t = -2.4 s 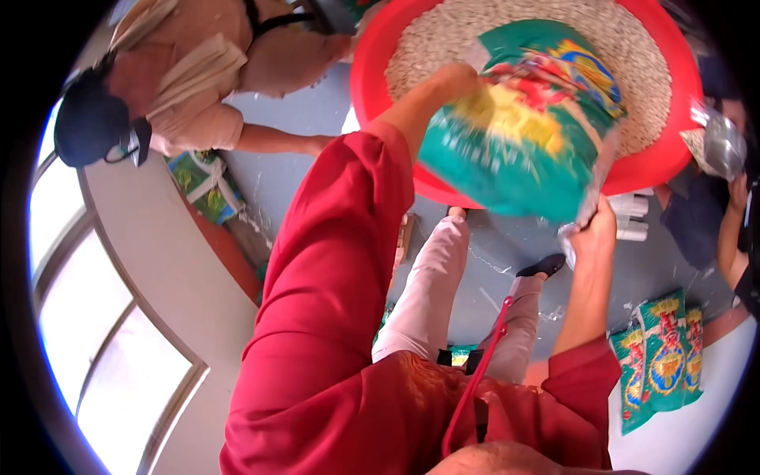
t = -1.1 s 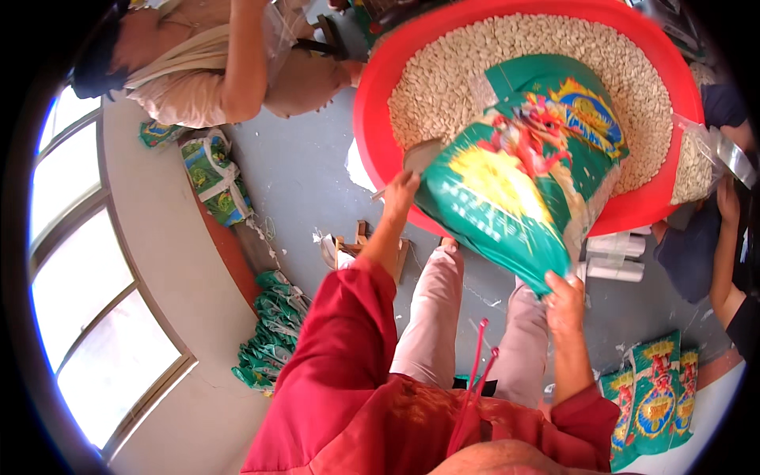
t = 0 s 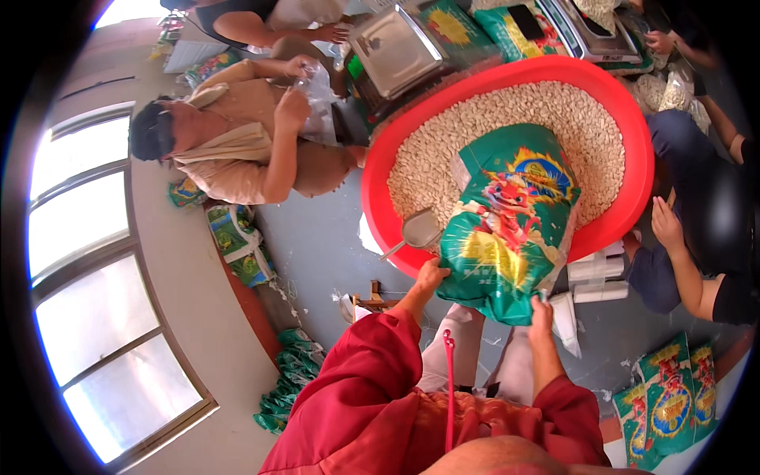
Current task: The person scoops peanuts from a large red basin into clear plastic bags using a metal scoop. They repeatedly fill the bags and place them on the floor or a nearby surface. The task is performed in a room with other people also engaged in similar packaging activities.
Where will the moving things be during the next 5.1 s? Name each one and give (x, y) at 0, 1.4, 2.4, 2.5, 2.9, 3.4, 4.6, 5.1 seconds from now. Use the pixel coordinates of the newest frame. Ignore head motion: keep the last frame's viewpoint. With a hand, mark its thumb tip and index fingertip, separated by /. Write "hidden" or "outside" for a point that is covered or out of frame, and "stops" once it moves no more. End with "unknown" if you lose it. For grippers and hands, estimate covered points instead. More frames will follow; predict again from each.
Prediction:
green woven sack with dragon print: (511, 222) (613, 228) (576, 211) (569, 212) (574, 217) (576, 224) (506, 234) (508, 246)
left hand: (450, 270)/(448, 268) (535, 267)/(539, 248) (437, 228)/(447, 200) (452, 230)/(463, 201) (471, 244)/(475, 208) (479, 246)/(481, 214) (391, 234)/(393, 219) (372, 244)/(381, 227)
right hand: (536, 296)/(533, 292) (641, 291)/(635, 285) (597, 213)/(601, 210) (611, 229)/(608, 219) (629, 256)/(623, 247) (635, 273)/(630, 262) (548, 239)/(551, 225) (552, 263)/(549, 245)

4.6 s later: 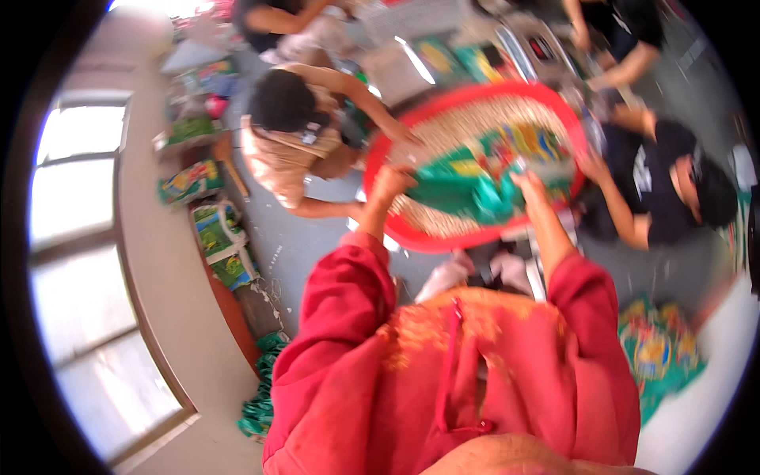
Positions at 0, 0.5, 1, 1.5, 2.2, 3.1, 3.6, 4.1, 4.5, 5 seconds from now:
green woven sack with dragon print: (487, 176) (490, 177) (491, 178) (479, 194) (451, 198) (425, 197) (452, 167) (420, 191) (419, 183) (439, 213)
left hand: (413, 183)/(412, 174) (405, 184)/(408, 176) (403, 184)/(407, 177) (374, 202)/(374, 195) (324, 256)/(328, 244) (302, 227)/(300, 219) (324, 148)/(322, 140) (312, 126)/(308, 121) (300, 135)/(298, 130) (342, 147)/(337, 144)
right hand: (512, 175)/(512, 171) (517, 181)/(513, 177) (566, 193)/(560, 196) (563, 202)/(560, 209) (507, 165)/(507, 164) (563, 218)/(562, 231) (590, 271)/(588, 272) (547, 274)/(544, 274) (550, 323)/(547, 323) (518, 263)/(549, 236)

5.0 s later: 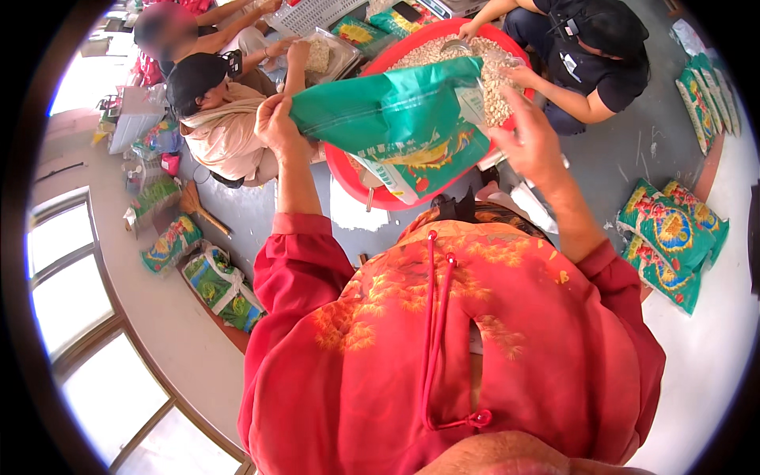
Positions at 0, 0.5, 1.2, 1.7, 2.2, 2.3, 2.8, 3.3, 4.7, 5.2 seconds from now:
green woven sack with dragon print: (401, 125) (393, 156) (471, 173) (569, 287) (563, 323) (562, 318) (558, 283) (557, 288) (470, 358) (452, 410)
left hand: (289, 98)/(284, 96) (297, 131)/(295, 126) (333, 156)/(332, 142) outside unknown
right hand: (494, 131)/(508, 90) (451, 128)/(458, 123) (479, 179)/(477, 171) (598, 335)/(604, 330) (572, 358)/(578, 357) (571, 352)/(577, 352) (575, 324)/(582, 321) (571, 324)/(577, 325) (480, 390)/(481, 392) (427, 457)/(426, 456)

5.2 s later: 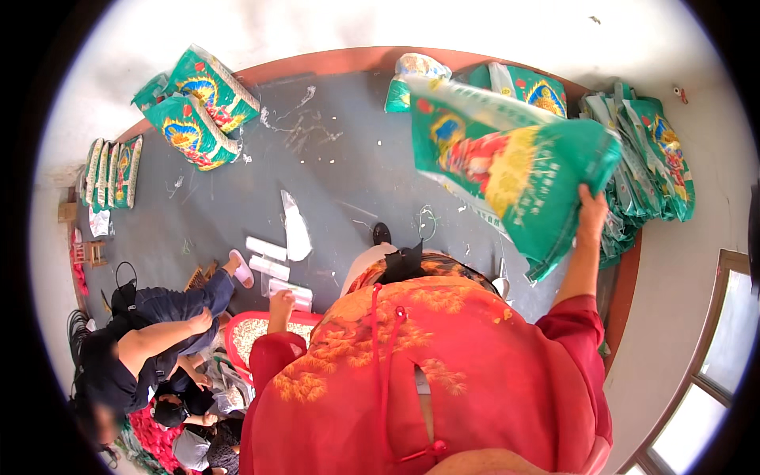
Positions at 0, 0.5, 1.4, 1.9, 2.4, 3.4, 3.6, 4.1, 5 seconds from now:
green woven sack with dragon print: (511, 166) (547, 145) (520, 110) stops
left hand: (292, 299)/(293, 293) (296, 259)/(296, 252) (409, 329)/(408, 328) (349, 307)/(345, 304) (362, 276)/(361, 270) (380, 167)/(380, 166) (364, 168)/(365, 168) (358, 161)/(361, 162) (352, 155)/(355, 153)
right hand: (584, 185)/(583, 181) (594, 213)/(589, 218) (507, 108)/(504, 111) (527, 86)/(526, 85) (451, 80)/(456, 83) (385, 146)/(388, 146) (380, 147)/(380, 148) (383, 152)/(388, 151) (342, 117)/(342, 116)

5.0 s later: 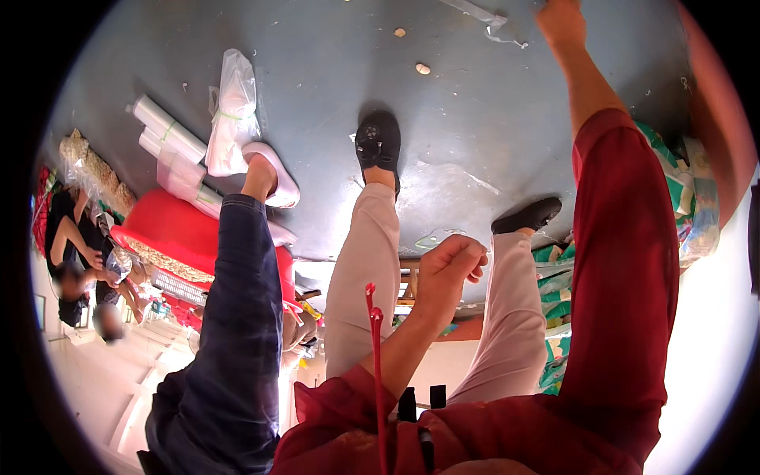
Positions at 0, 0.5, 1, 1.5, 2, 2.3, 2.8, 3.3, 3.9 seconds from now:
small pale peanut: hidden (550, 36) (473, 161) hidden hidden hidden hidden hidden hidden
small pale peanut: (423, 68) (423, 68) (423, 68) (437, 137) (453, 239) hidden hidden hidden hidden
left hand: (474, 248)/(482, 254) (459, 237)/(469, 238) (402, 213)/(417, 213) (430, 230)/(440, 240) (411, 219)/(426, 221) (482, 258)/(481, 272) (493, 267)/(492, 275) (467, 232)/(475, 237) (476, 260)/(478, 279)
right hand: (554, 5)/outside (554, 53)/(558, 45) (484, 161)/(480, 145) (426, 79)/(423, 72) (467, 234)/(464, 225) (550, 222)/(548, 218) (570, 205)/(568, 205) (528, 234)/(531, 225) outside

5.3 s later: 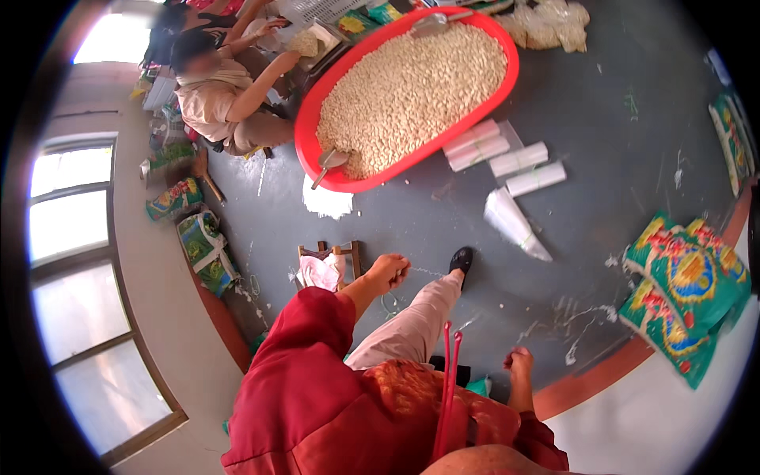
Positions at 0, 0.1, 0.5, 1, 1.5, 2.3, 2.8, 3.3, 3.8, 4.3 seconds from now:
left hand: (408, 262)/(408, 268) (402, 263)/(402, 269) (347, 163)/(354, 168) (370, 378)/(367, 380) (404, 376)/(406, 373) (410, 380)/(410, 375) (416, 382)/(416, 375) (440, 374)/(437, 369) (363, 377)/(367, 372) (325, 353)/(329, 351)
right hand: (513, 352)/(512, 347) (518, 342)/(516, 337) (571, 313)/(568, 312) (625, 274)/(622, 272) (619, 277)/(616, 274) (617, 304)/(614, 303) (615, 304)/(612, 304) (617, 294)/(615, 293) (585, 275)/(582, 276) (549, 260)/(547, 260)

